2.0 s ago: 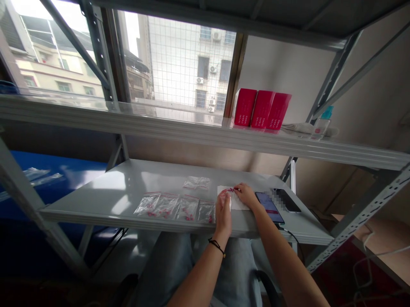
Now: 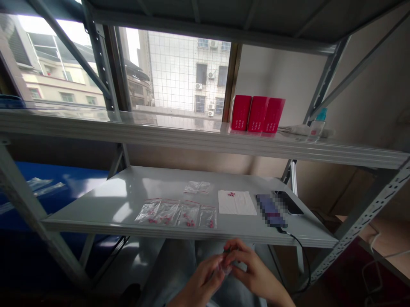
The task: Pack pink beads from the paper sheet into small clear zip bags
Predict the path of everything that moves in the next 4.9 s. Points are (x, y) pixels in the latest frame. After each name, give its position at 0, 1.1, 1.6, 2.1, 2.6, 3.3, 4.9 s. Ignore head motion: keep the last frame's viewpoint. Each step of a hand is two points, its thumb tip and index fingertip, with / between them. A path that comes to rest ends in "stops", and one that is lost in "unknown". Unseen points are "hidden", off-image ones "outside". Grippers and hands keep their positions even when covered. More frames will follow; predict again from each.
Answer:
small clear zip bag: (224, 265) (205, 282) (205, 289) (200, 288) (166, 211) (171, 212) (171, 212)
small clear zip bag: (192, 188) (192, 188) (192, 188) (192, 188) (192, 188) (192, 186) (200, 285)
right hand: (228, 267)/(224, 269) (212, 275)/(213, 284) (210, 281)/(212, 292) (214, 276)/(226, 292) (232, 253)/(232, 263) (225, 264)/(224, 272) (215, 303)/(198, 292)

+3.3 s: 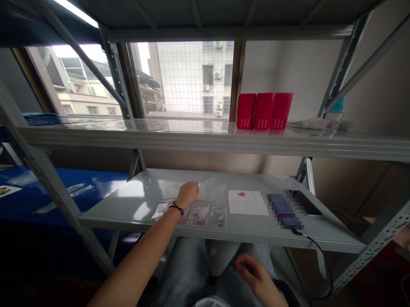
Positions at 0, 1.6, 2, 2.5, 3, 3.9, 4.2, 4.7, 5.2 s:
small clear zip bag: (202, 187) (213, 284) (212, 278) (216, 288) (217, 293) (222, 202) stops
left hand: (196, 188)/(198, 191) (215, 187)/(213, 181) (219, 198)/(220, 193) outside/(225, 276) outside/(225, 281) (224, 195)/(224, 190) (223, 197)/(224, 192) (226, 198)/(226, 196) (226, 198)/(227, 197)
right hand: (236, 265)/(236, 273) (229, 303)/(211, 290) (232, 296)/(213, 284) outside/(209, 306) outside (247, 195)/(242, 194) (244, 195)/(241, 196) stops

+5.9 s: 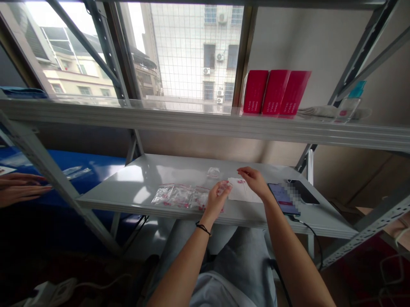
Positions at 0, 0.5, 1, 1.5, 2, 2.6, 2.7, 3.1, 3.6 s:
small clear zip bag: (222, 190) (222, 190) (222, 190) (222, 190) (223, 190) (218, 226) (212, 246) (209, 259) (211, 261)
pink beads: (241, 181) (240, 181) (241, 181) (241, 180) (227, 182) (217, 225) (215, 233) (206, 273) hidden
right hand: (239, 173)/(234, 174) (243, 182)/(238, 181) (243, 183)/(240, 184) (242, 181)/(240, 183) (230, 180)/(227, 182) (226, 230)/(220, 233) (221, 247)/(215, 249) (217, 254)/(220, 265) (218, 254)/(221, 265)

